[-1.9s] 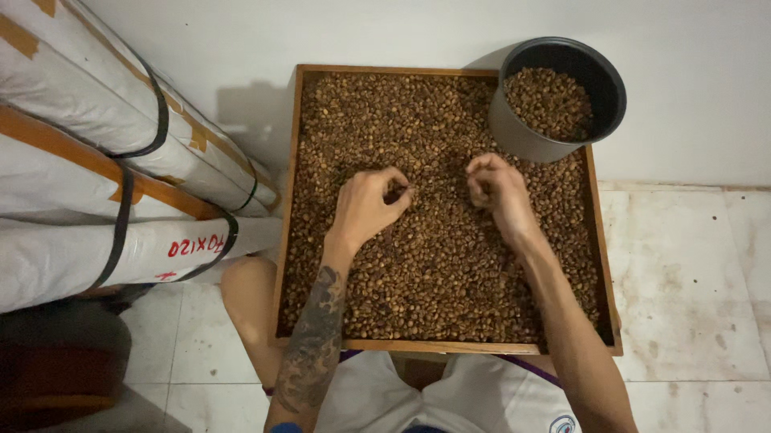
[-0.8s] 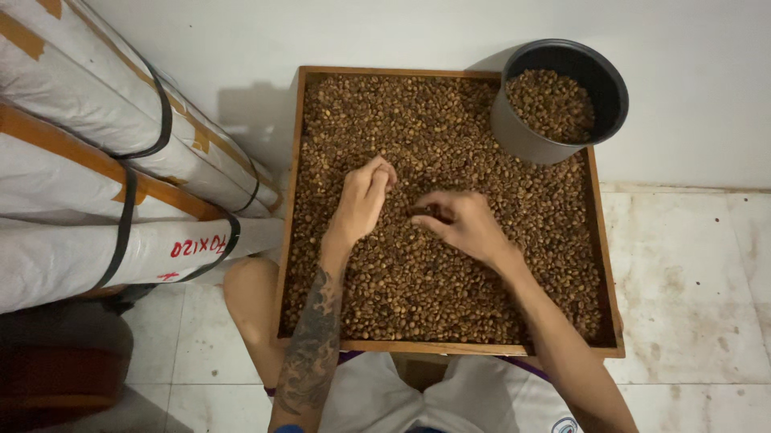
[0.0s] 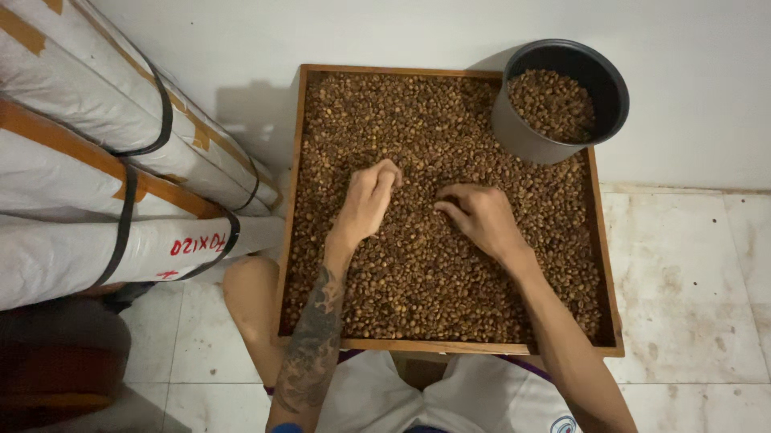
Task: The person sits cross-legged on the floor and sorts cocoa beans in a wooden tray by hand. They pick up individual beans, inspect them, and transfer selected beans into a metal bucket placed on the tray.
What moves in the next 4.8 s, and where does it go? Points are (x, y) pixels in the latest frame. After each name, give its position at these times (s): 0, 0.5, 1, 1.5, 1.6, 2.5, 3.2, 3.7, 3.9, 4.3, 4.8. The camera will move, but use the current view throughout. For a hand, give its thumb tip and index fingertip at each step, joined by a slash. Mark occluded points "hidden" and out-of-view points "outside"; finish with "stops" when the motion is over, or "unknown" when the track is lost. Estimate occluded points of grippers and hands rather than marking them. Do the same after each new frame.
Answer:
left hand: (384, 172)/(397, 192) (454, 199)/(438, 206) (425, 169)/(419, 157) (408, 167)/(390, 147) (401, 163)/(383, 147) (391, 160)/(372, 146) (495, 243)/(486, 225) (363, 138)/(382, 158) (355, 135)/(375, 147) (337, 129)/(357, 135) (389, 153)/(386, 140)
right hand: (438, 202)/(439, 199) (463, 167)/(431, 205) (488, 150)/(495, 194) (576, 52)/(562, 43) (554, 99)/(538, 99) (406, 282)/(387, 247) (498, 180)/(489, 152) (404, 255)/(386, 213) (421, 148)/(428, 105) (369, 213)/(362, 165) (468, 255)/(455, 220)

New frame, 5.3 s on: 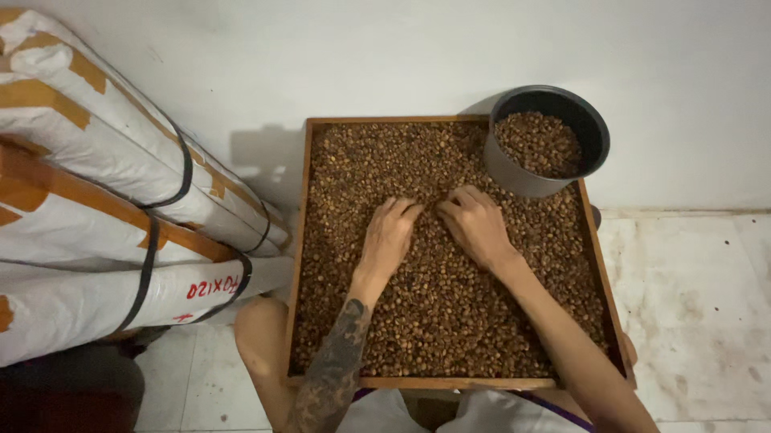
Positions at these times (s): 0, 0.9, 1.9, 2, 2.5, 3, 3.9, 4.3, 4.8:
left hand: (412, 214)/(416, 203) (428, 214)/(429, 209) (426, 218)/(427, 212) (424, 218)/(424, 215) (407, 211)/(403, 202) (409, 212)/(400, 211) (416, 219)/(415, 209) (410, 207)/(412, 214) (417, 220)/(415, 214)
right hand: (444, 215)/(443, 208) (462, 207)/(459, 207) (463, 194)/(456, 194) (476, 193)/(463, 192) (463, 196)/(457, 193) (440, 193)/(435, 188) (466, 179)/(454, 188) (434, 222)/(432, 215) (436, 202)/(436, 200)

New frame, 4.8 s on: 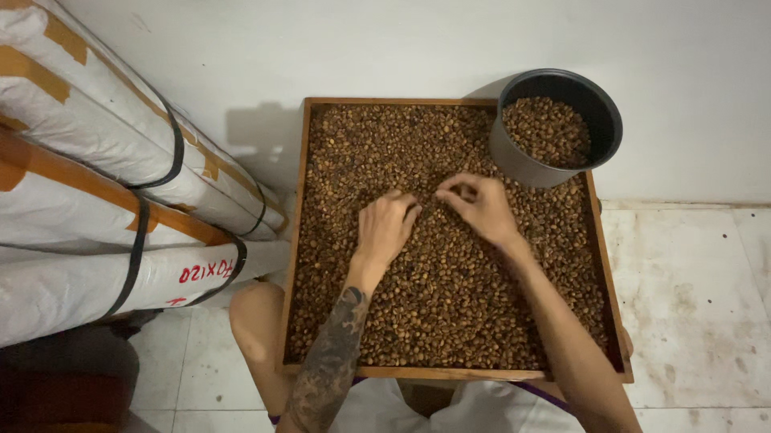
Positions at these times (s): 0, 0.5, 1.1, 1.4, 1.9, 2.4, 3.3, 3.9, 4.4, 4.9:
left hand: (418, 209)/(416, 203) (394, 182)/(403, 205) (416, 188)/(419, 182) (424, 189)/(422, 177) (406, 306)/(364, 252) (516, 239)/(480, 185) (454, 233)/(432, 188) (416, 189)/(418, 183) (419, 186)/(425, 180) (413, 186)/(413, 181)
right hand: (438, 192)/(438, 189) (467, 166)/(455, 180) (547, 130)/(515, 165) (533, 125)/(544, 116) (545, 141)/(546, 126) (536, 148)/(536, 139) (537, 148)/(531, 140) (461, 181)/(464, 180) (447, 185)/(447, 178) (440, 200)/(444, 194)

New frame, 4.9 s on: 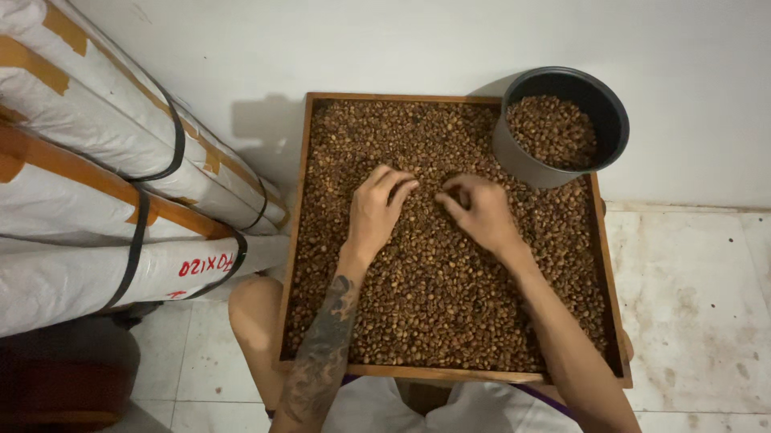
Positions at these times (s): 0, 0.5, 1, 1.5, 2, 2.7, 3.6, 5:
left hand: (413, 182)/(413, 177) (397, 185)/(408, 180) (404, 184)/(405, 189) (403, 179)/(401, 192) (391, 174)/(399, 196) (409, 192)/(407, 193) (426, 204)/(421, 199) (406, 185)/(415, 197)
right hand: (440, 197)/(444, 191) (455, 175)/(449, 179) (439, 200)/(434, 193) (425, 217)/(425, 210) (450, 179)/(443, 198) (466, 170)/(459, 189) (442, 196)/(447, 188) (455, 196)/(465, 195)

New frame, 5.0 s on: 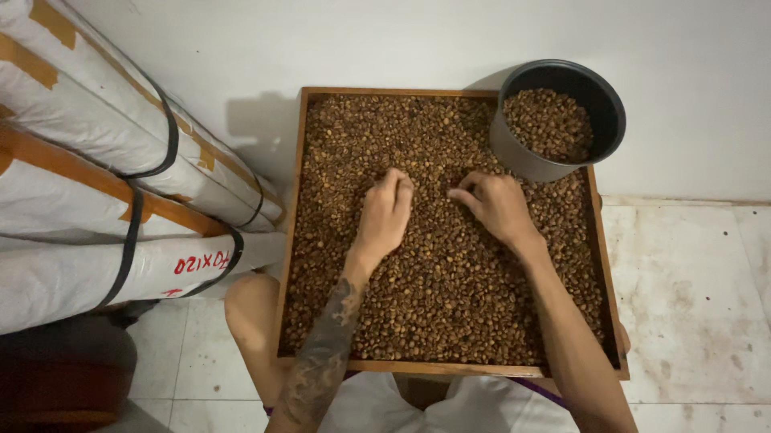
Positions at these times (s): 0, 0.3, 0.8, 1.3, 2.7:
left hand: (402, 181)/(411, 193) (409, 179)/(414, 204) (432, 187)/(424, 204) (446, 201)/(441, 182) (516, 316)/(524, 261)
right hand: (451, 192)/(461, 190) (476, 164)/(464, 174) (461, 170)/(457, 169) (443, 170)/(451, 200) (537, 270)/(550, 238)

